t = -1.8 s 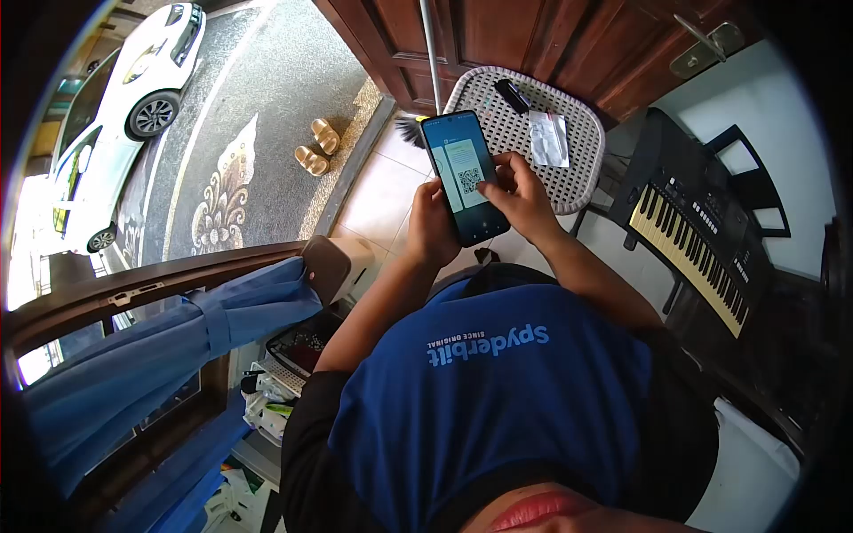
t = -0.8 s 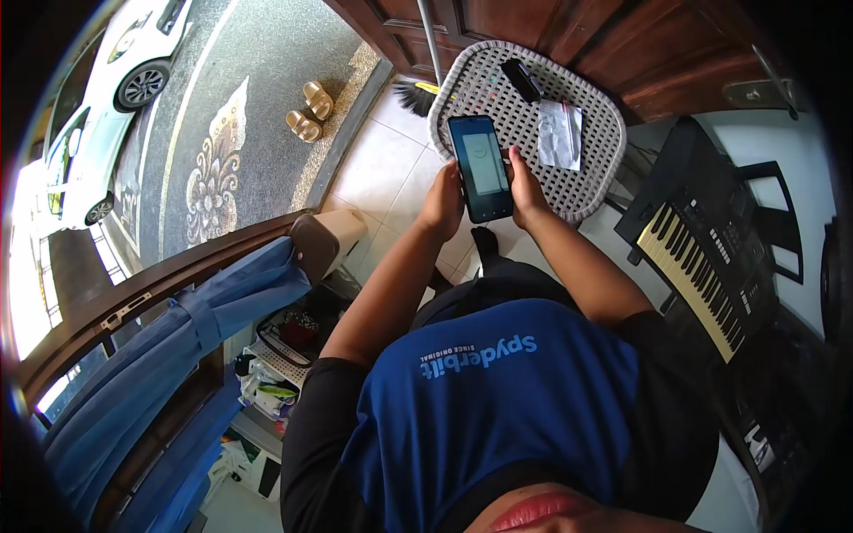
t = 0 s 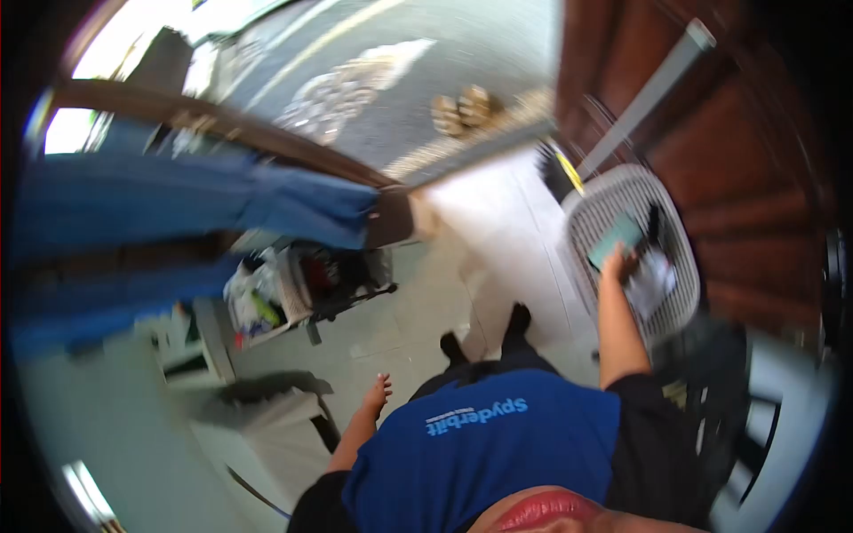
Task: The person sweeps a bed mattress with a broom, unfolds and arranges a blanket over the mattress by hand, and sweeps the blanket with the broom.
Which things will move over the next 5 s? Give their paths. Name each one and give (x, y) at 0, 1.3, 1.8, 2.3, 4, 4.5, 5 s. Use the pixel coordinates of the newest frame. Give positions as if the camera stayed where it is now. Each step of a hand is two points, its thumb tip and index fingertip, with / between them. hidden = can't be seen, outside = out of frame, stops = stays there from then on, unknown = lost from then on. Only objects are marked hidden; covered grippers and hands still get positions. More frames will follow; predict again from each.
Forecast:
left hand: (378, 369)/(385, 370) outside outside outside unknown
right hand: (622, 239)/(630, 250) outside (186, 529)/outside outside unknown

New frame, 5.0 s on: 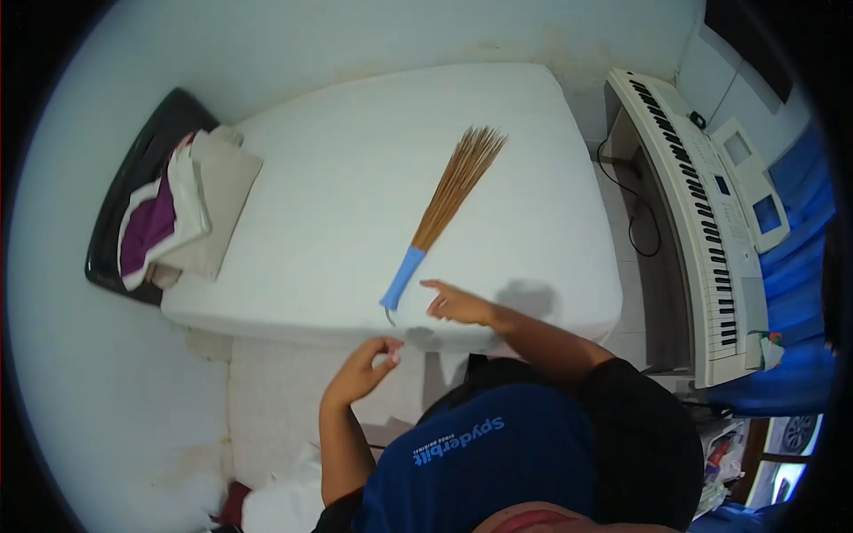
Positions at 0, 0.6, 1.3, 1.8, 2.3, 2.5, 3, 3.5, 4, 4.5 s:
stick broom with blue handle: (440, 216) (446, 214) (392, 256) (618, 296) (568, 250) (615, 266) (484, 209) (499, 163) (612, 157) (386, 168)
left hand: (397, 362)/(397, 348) (382, 300)/(378, 288) (385, 320)/(385, 280) stops
right hand: (426, 311)/(423, 283) (408, 293)/(413, 278) (452, 322)/(453, 294) (563, 376)/(586, 368) (557, 332)/(572, 318) (578, 317)/(598, 304) (532, 285)/(540, 266) (532, 244)/(537, 217) (596, 181)/(607, 168) (464, 164)/(450, 152)

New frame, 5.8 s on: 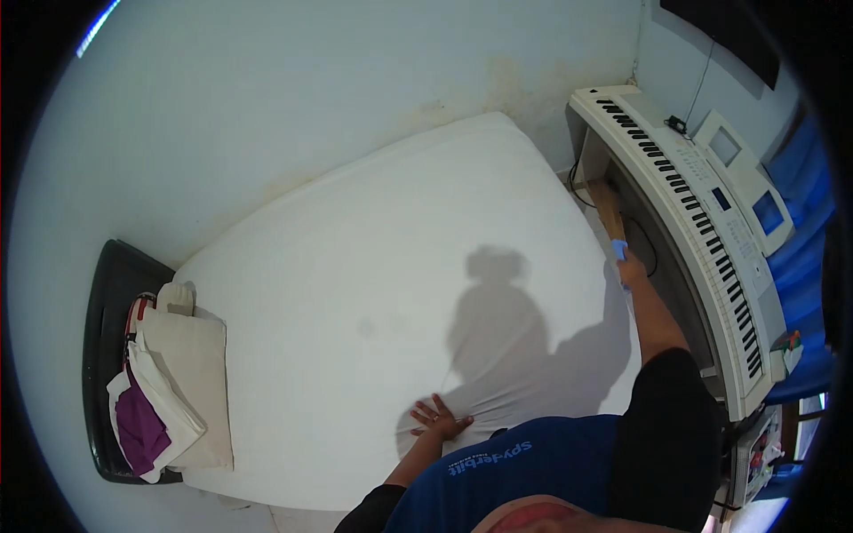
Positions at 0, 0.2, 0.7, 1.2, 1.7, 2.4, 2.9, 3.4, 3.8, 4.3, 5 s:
stick broom with blue handle: (612, 224) (583, 252) (659, 379) (463, 439) (365, 419) (316, 418) outside (278, 489) (308, 462) outside outside
left hand: (473, 420)/(432, 398) (472, 420)/(430, 395) (449, 487)/(442, 458) (440, 520)/(438, 498) outside/(414, 532) outside outside outside outside outside outside
right hand: (616, 261)/(621, 244) (601, 335)/(610, 310) (642, 416)/(658, 398) (572, 461)/(570, 446) (487, 466)/(483, 452) (380, 464)/(384, 448) (424, 531)/(413, 525) (383, 503)/(379, 491) (354, 498)/(330, 487) outside unknown

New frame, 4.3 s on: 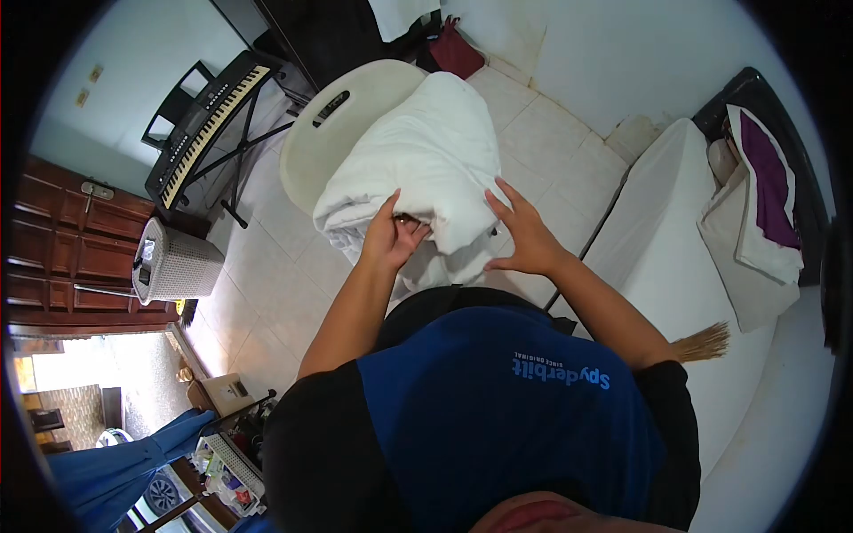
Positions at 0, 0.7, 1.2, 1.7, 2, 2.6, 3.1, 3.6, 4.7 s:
white quilted blanket: (416, 176) (461, 160) (633, 154) (585, 251) (608, 248) (577, 220) (528, 173) (526, 192) (466, 212)
left hand: (400, 194)/(415, 197) (364, 241)/(339, 218) (434, 16)/(439, 6) (520, 121)/(512, 107) (515, 122)/(521, 114) (602, 229)/(615, 153) (553, 109)/(549, 101) (422, 76)/(472, 79) (366, 138)/(389, 134)
right hand: (494, 244)/(486, 194) (545, 53)/(541, 35) unknown

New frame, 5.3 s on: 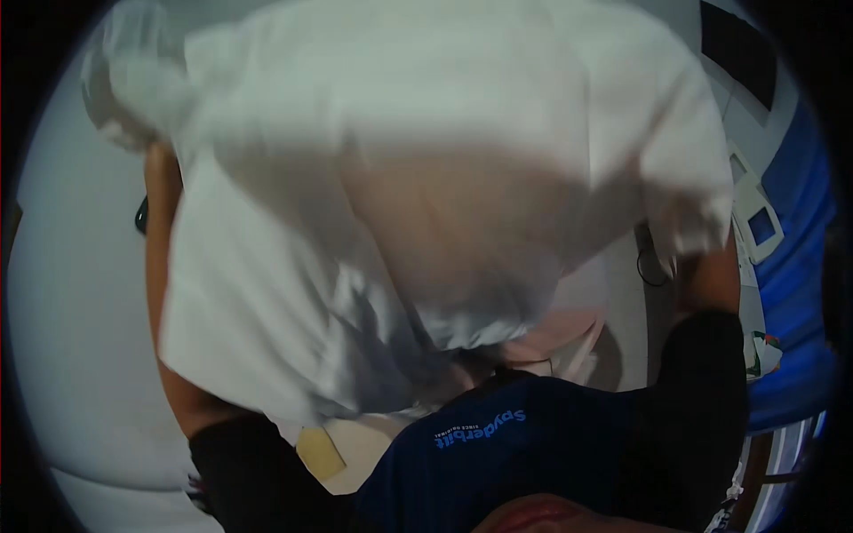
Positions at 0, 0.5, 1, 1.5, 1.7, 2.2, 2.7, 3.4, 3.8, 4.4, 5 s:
white quilted blanket: (426, 200) (502, 222) (501, 260) (493, 278) (492, 286) (525, 315) (515, 305) (508, 291) (508, 291) (508, 291) (511, 277)
left hand: (178, 130)/(179, 124) (384, 130)/(366, 107) (420, 362)/(399, 352) (407, 368)/(403, 365) (386, 347)/(381, 343) (353, 295)/(342, 294) (432, 391)/(429, 378) (495, 429)/(492, 420) (569, 411)/(565, 400) (571, 357)/(551, 334) (450, 303)/(430, 299)
right hand: (678, 106)/(681, 101) (608, 160)/(605, 141) (563, 353)/(559, 359) (509, 380)/(511, 371) (532, 347)/(527, 345) (684, 354)/(695, 360) (613, 435)/(619, 432) (613, 436)/(613, 429) (657, 423)/(655, 418) (662, 368)/(656, 364) (629, 293)/(632, 276)

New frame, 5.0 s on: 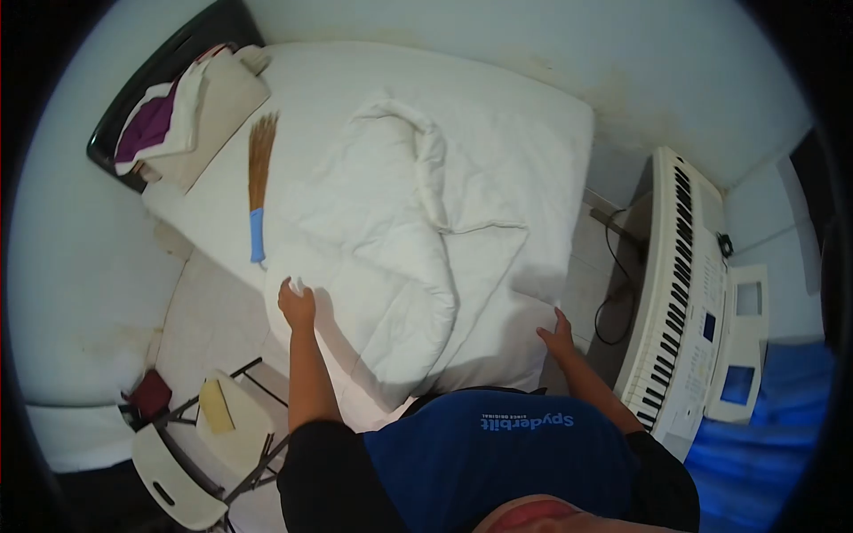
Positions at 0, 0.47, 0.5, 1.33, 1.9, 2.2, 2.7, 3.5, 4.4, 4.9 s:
white quilted blanket: (407, 260) (412, 241) (412, 241) (419, 250) (549, 148) (611, 101) (516, 189) (516, 162) (470, 179) (479, 164)
left hand: (309, 286)/(291, 277) (313, 253)/(272, 241) (314, 250)/(273, 238) (348, 309)/(334, 290) unknown
right hand: (537, 331)/(552, 310) (543, 314)/(568, 307) (543, 314)/(567, 311) (477, 307)/(472, 301) (693, 120)/(677, 108) (736, 75)/(725, 64) (595, 200)/(596, 204) (521, 110)/(514, 98) (597, 184)/(608, 176) (555, 121)/(551, 110)

